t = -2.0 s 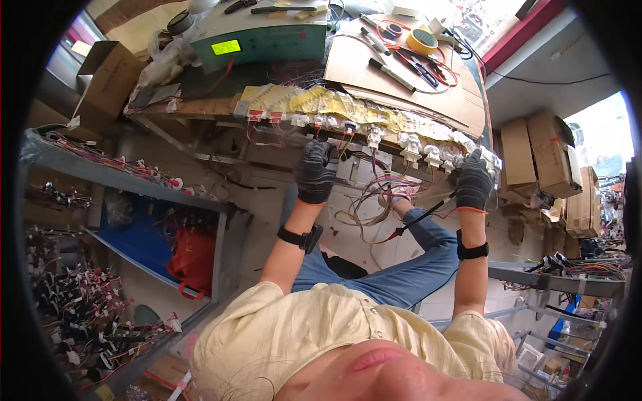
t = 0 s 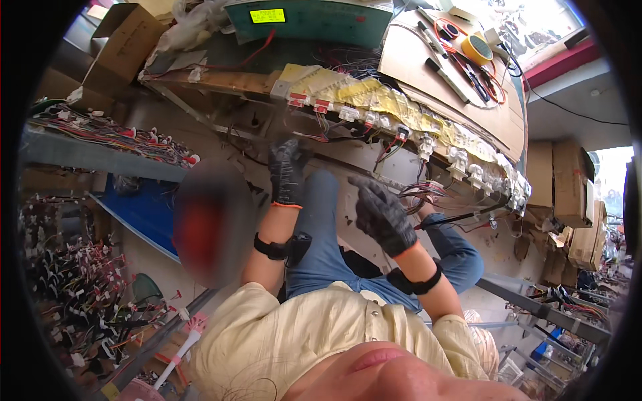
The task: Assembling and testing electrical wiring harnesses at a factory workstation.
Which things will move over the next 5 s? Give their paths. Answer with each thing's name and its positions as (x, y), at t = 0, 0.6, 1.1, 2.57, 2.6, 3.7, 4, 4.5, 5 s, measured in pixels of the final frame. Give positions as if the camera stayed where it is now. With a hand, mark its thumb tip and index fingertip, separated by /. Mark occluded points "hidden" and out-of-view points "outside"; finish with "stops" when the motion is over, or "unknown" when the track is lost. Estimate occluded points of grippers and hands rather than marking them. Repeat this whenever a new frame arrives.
multicolored wiring harness: (413, 192) (401, 192) (405, 188) (409, 185) (410, 184) (466, 217) (466, 217) (404, 199) (427, 200)
white permanent marker with black cap: (447, 81) (447, 81) (447, 81) (447, 81) (447, 81) (442, 201) (449, 134) (448, 151) (435, 102)
left hand: (287, 146)/(288, 136) (301, 142)/(317, 136) (321, 133)/(331, 127) (315, 129)/(325, 128) (308, 134)/(318, 132) (412, 211)/(417, 202) (360, 218)/(364, 212) (387, 173)/(388, 161) (420, 103)/(423, 87)
right hand: (365, 207)/(357, 193) (339, 130)/(340, 136) (342, 129)/(337, 126) (347, 129)/(346, 131) (349, 133)/(349, 135) (429, 197)/(442, 188) (420, 125)/(433, 135) (413, 137)/(423, 147) (368, 162)/(377, 149)

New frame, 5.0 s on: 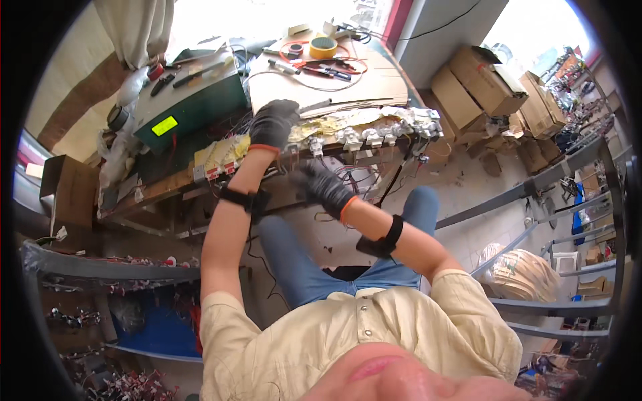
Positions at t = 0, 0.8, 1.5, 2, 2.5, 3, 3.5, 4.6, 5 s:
multicolored wiring harness: (351, 180) (345, 180) (356, 224) (367, 216) (374, 249) (369, 254) (372, 270) (479, 260) hidden
left hand: (296, 116)/(293, 104) (291, 196)/(293, 183) (271, 312)/(267, 306) (320, 252)/(311, 233) (345, 322)/(343, 309) (345, 322)/(342, 311) (326, 296)/(318, 292) (446, 311)/(480, 283) (315, 239)/(323, 217)
right hand: (288, 183)/(291, 170) (293, 186)/(286, 177) (398, 115)/(405, 111) (420, 195)/(422, 187) (466, 137)/(451, 156) (374, 183)/(373, 188) (447, 133)/(455, 129) (493, 273)/(481, 256) (523, 234)/(521, 225)

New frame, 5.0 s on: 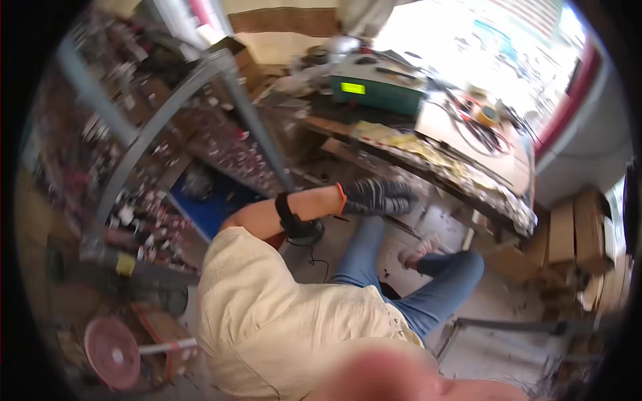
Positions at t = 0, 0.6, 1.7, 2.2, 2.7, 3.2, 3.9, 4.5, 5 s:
multicolored wiring harness: hidden (55, 147) (361, 211) (376, 198) (399, 266) (423, 263) (386, 288) (348, 274) (327, 239)
left hand: (398, 213)/(412, 203) (61, 175)/(54, 167) (384, 294)/(393, 260) (344, 262)/(341, 254) (381, 274)/(377, 267) (378, 260)/(375, 250) (333, 254)/(333, 254) (314, 229)/(323, 230) (311, 240)/(325, 246)
right hand: (531, 347)/(535, 340) (525, 298)/(526, 290) (407, 237)/(389, 239) (391, 198)/(390, 204) (441, 244)/(432, 242) (507, 275)/(506, 263) (502, 319)/(496, 316) (425, 221)/(423, 210) (362, 161)/(354, 160)

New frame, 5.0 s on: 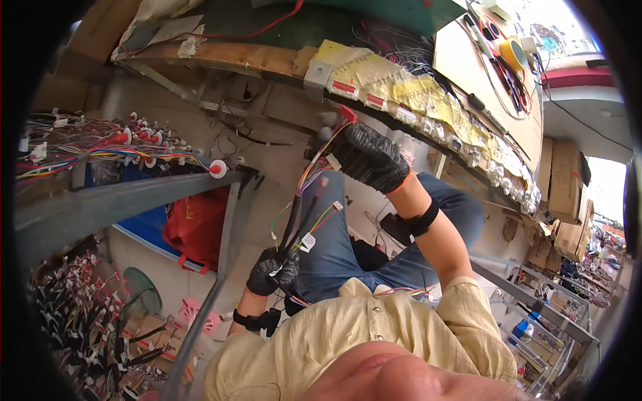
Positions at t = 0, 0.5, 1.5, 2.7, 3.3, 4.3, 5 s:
multicolored wiring harness: (311, 286) (321, 262) (331, 270) (342, 246) (349, 249) stops
left hand: (277, 263)/(296, 255) (279, 230)/(283, 220) (306, 225)/(314, 219) (322, 209)/(327, 200) (317, 198)/(326, 194) (323, 199)/(330, 192) (325, 201)/(331, 193)
right hand: (344, 134)/(323, 127) (336, 112)/(331, 113) (376, 166)/(354, 157) (362, 127)/(360, 122) (383, 138)/(379, 129) (390, 136)/(383, 141) (395, 142)/(388, 139)

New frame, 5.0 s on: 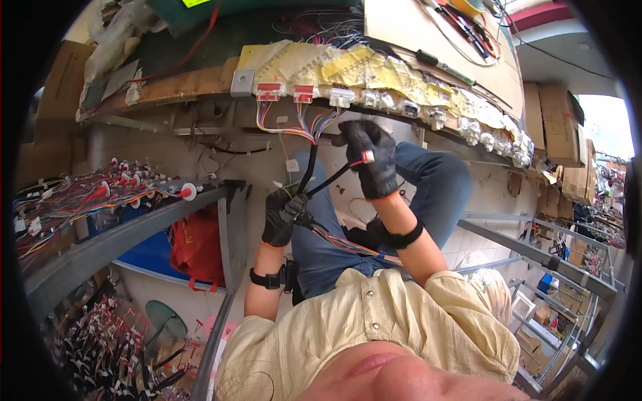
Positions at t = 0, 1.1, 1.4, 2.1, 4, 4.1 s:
multicolored wiring harness: (339, 244) (356, 253) (365, 244) (379, 232) (418, 243) (428, 240)
left hand: (300, 198)/(306, 189) (335, 201)/(338, 208) (337, 201)/(346, 200) (342, 183)/(349, 176) (417, 256)/(415, 247) (428, 256)/(426, 247)
right hand: (352, 123)/(345, 122) (381, 155)/(383, 169) (398, 147)/(378, 137) (396, 135)/(390, 138) (426, 289)/(420, 284) (426, 292)/(418, 286)

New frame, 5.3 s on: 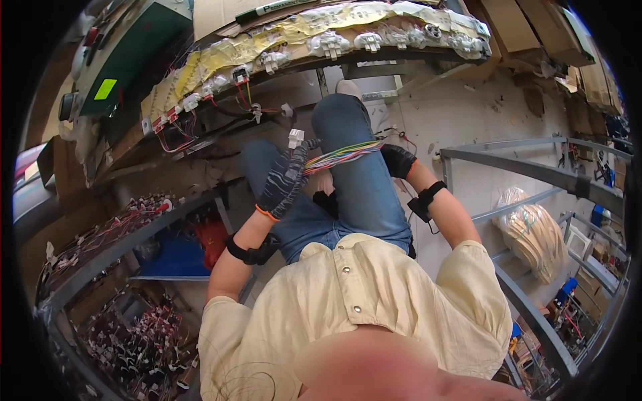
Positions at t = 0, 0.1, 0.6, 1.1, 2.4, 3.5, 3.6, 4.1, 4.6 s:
multicolored wiring harness: (336, 157) (338, 152) (334, 139) (319, 148) (308, 102) (312, 145) (307, 137) (305, 133) (294, 120)
left hand: (302, 167)/(311, 146) (300, 167)/(308, 142) (301, 136)/(316, 130) (324, 155)/(321, 140) (274, 108)/(274, 83) (383, 185)/(370, 151) (372, 175)/(366, 153) (375, 157)/(390, 137) (374, 119)/(364, 104)
right hand: (373, 167)/(366, 153) (377, 162)/(373, 153) (355, 114)/(356, 88) (337, 115)/(335, 97) (365, 95)/(341, 95) (352, 192)/(346, 183) (347, 193)/(342, 182) (385, 169)/(369, 138) (362, 83)/(368, 66)

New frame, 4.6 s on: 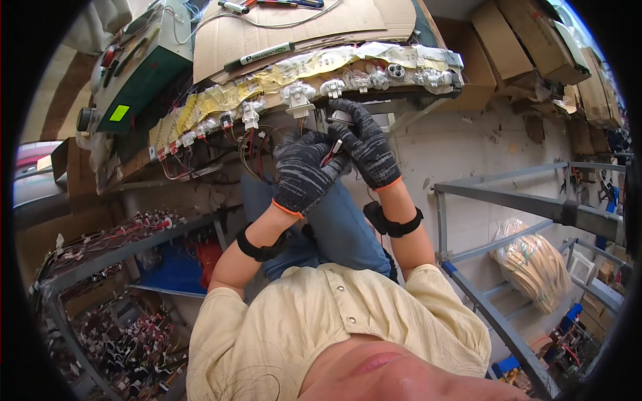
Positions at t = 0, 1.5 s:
multicolored wiring harness: (273, 160) (328, 151)
left hand: (344, 160)/(336, 147) (333, 153)/(321, 125)
right hand: (334, 126)/(342, 110) (415, 141)/(411, 145)

